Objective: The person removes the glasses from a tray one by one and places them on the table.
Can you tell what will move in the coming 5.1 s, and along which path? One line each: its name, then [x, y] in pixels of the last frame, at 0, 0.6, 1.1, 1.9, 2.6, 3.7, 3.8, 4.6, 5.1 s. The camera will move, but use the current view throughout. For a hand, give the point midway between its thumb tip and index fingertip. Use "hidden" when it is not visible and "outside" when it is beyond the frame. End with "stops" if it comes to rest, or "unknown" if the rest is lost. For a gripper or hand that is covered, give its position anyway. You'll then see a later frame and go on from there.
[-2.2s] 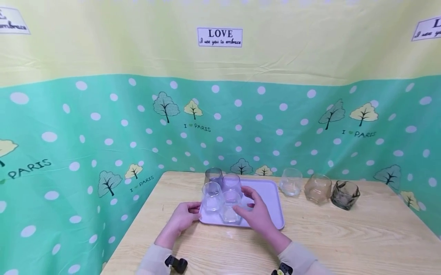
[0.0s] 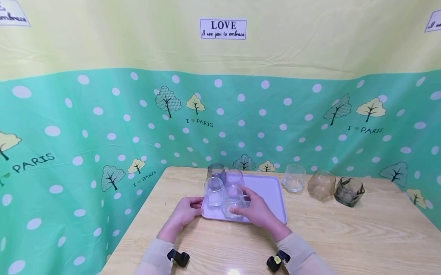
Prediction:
clear faceted glass: [235, 202] [235, 202] [234, 203] [237, 204] [262, 203] [333, 207] [339, 208] [375, 209] [385, 200]
right hand: [233, 199] [233, 199] [233, 200] [235, 200] [263, 197] [340, 203] [348, 203] [384, 203] [395, 196]

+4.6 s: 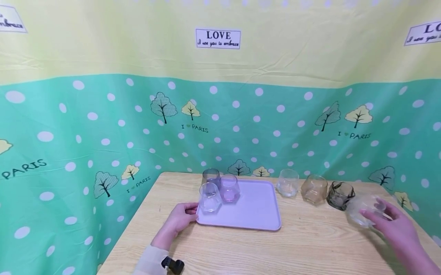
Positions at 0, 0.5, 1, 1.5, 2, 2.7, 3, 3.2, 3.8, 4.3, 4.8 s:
clear faceted glass: [365, 211] [374, 202] [371, 199] stops
right hand: [373, 206] [384, 198] [379, 195] [376, 193] [376, 194] [376, 194] [377, 193] [377, 194] [391, 187] [367, 181] [324, 183]

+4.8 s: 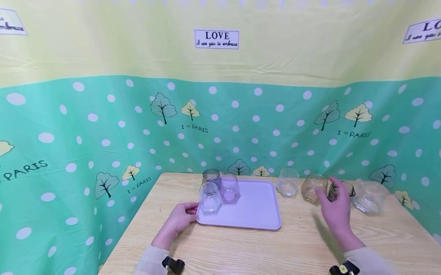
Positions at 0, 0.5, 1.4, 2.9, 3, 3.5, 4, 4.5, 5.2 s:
right hand: [324, 183] [288, 187] [238, 192] [227, 185] stops

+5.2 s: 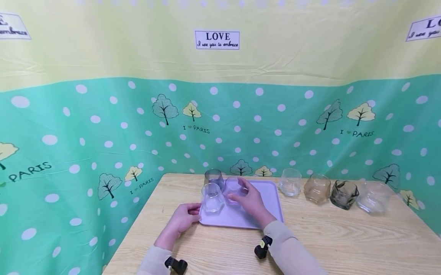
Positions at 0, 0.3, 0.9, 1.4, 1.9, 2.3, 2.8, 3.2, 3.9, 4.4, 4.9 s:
pink faceted glass: [234, 191] [237, 192] [252, 193] [268, 196] [288, 200] [300, 203] [304, 203] stops
right hand: [232, 187] [236, 189] [250, 189] [268, 193] [288, 196] [301, 199] [304, 200] stops

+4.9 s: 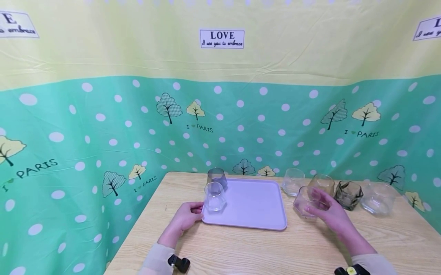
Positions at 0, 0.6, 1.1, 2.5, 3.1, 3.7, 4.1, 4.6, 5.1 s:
right hand: [310, 199] [313, 196] [316, 189] [229, 205] [215, 195] stops

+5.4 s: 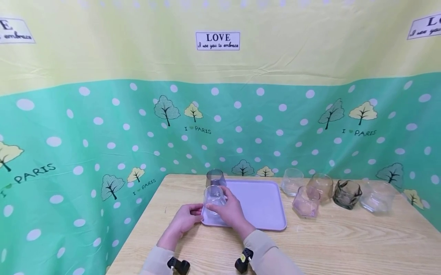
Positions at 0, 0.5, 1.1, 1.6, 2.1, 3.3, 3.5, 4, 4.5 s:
clear faceted glass: [214, 201] [216, 202] [224, 203] [244, 205] [270, 211] [339, 216] [342, 214] [339, 210] [335, 209]
right hand: [210, 197] [211, 199] [223, 198] [243, 201] [269, 205] [341, 211] [346, 209] [346, 203] [341, 202]

